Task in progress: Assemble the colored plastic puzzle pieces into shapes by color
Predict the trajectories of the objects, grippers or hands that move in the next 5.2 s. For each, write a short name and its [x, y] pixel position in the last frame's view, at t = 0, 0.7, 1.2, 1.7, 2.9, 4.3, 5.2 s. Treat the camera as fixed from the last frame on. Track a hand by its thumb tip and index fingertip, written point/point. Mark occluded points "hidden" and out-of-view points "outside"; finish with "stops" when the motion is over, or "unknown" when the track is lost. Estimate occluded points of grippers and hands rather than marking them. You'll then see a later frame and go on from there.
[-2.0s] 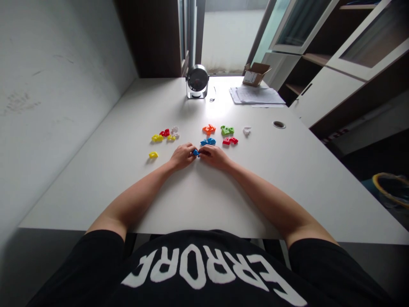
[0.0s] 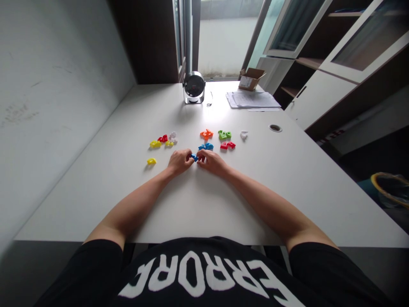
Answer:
left hand: [192, 159]/[192, 159] [192, 160]/[191, 162] [192, 160]/[191, 162] [194, 158]/[196, 158] [195, 158]/[198, 152] [195, 159]/[197, 156] [195, 159]/[194, 161]
right hand: [199, 162]/[197, 159] [198, 162]/[195, 159] [197, 163]/[195, 160] [200, 159]/[198, 157] [199, 154]/[206, 161] [201, 158]/[199, 157] [201, 158]/[198, 155]

